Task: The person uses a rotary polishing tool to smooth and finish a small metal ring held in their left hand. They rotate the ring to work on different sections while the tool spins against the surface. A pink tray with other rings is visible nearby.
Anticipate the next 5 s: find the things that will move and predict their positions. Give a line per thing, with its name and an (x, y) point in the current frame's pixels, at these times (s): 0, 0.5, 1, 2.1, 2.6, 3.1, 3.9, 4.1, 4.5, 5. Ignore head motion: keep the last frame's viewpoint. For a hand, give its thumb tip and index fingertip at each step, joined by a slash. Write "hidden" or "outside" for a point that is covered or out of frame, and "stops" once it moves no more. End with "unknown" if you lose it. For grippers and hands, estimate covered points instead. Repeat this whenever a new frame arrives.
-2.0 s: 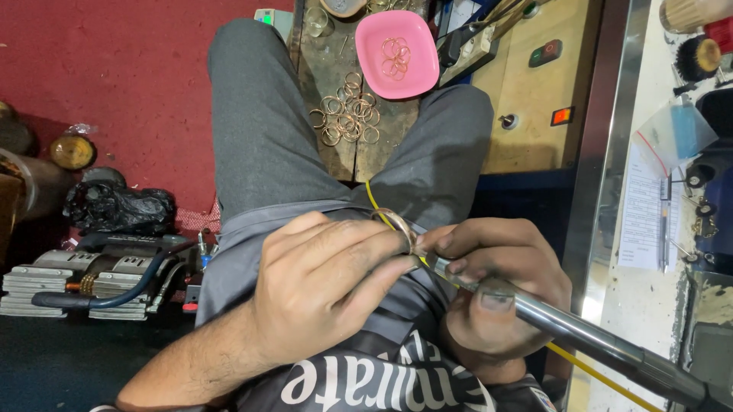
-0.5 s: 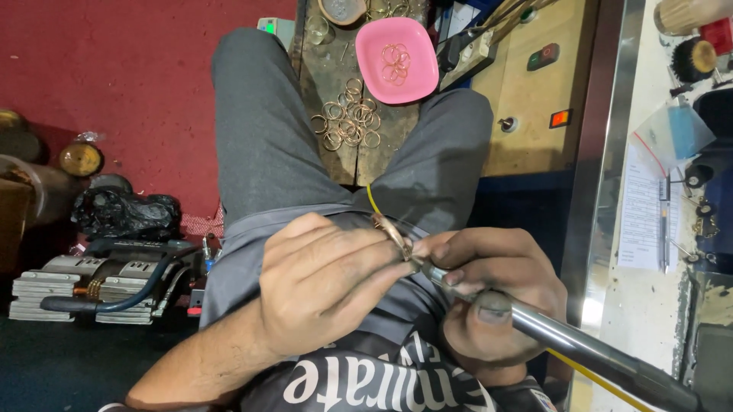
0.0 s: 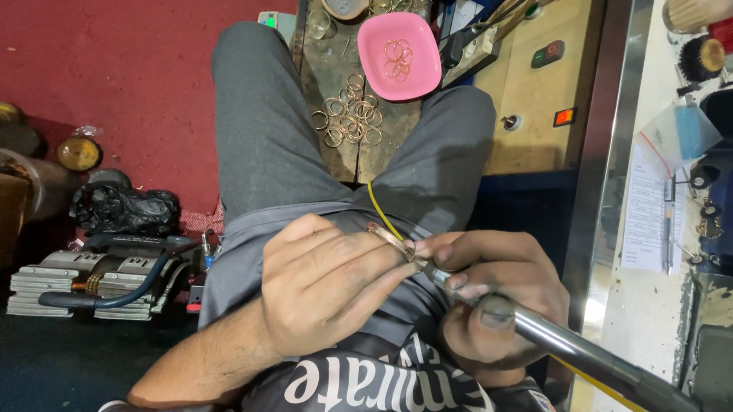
rose-gold metal ring: (391, 239) (389, 240) (389, 238) (386, 234) (385, 234) (384, 233) (392, 229) (392, 229) (398, 227) (403, 228)
metal rotary polishing handpiece: (564, 344) (566, 341) (568, 346) (558, 335) (556, 339) (547, 343) (560, 342) (561, 334) stops
right hand: (474, 297)/(461, 290) (470, 279)/(466, 283) (487, 303)/(465, 290) (496, 298)/(459, 275) (491, 296)/(460, 279) (479, 302)/(453, 276) (490, 298)/(456, 280) (488, 287)/(461, 280) (489, 289)/(459, 278) (490, 297)/(456, 280)

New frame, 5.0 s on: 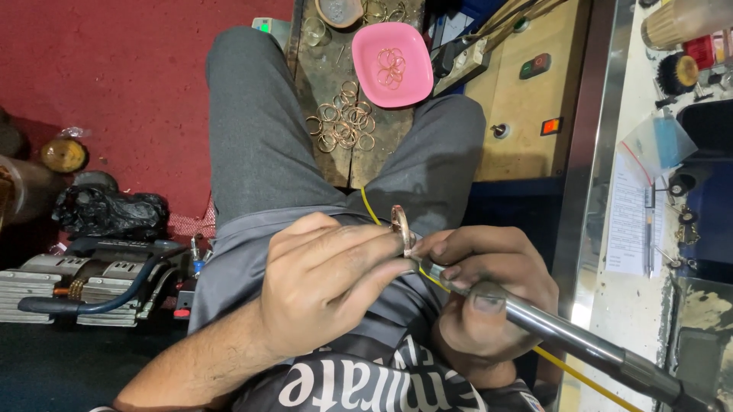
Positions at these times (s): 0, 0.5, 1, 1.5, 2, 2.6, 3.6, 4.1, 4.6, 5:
rose-gold metal ring: (402, 229) (405, 231) (403, 232) (396, 231) (383, 234) (383, 233) (392, 223) (400, 229) stops
metal rotary polishing handpiece: (557, 330) (559, 332) (558, 329) (555, 329) (546, 331) (544, 325) (548, 314) (575, 328) (562, 336) (562, 337)
right hand: (488, 294)/(453, 280) (491, 290)/(456, 279) (494, 286)/(458, 283) (489, 290)/(456, 282) (483, 284)/(448, 275) (480, 277)/(450, 274) (504, 283)/(513, 255) (511, 300)/(476, 276) (489, 308)/(461, 279) (496, 304)/(464, 277)

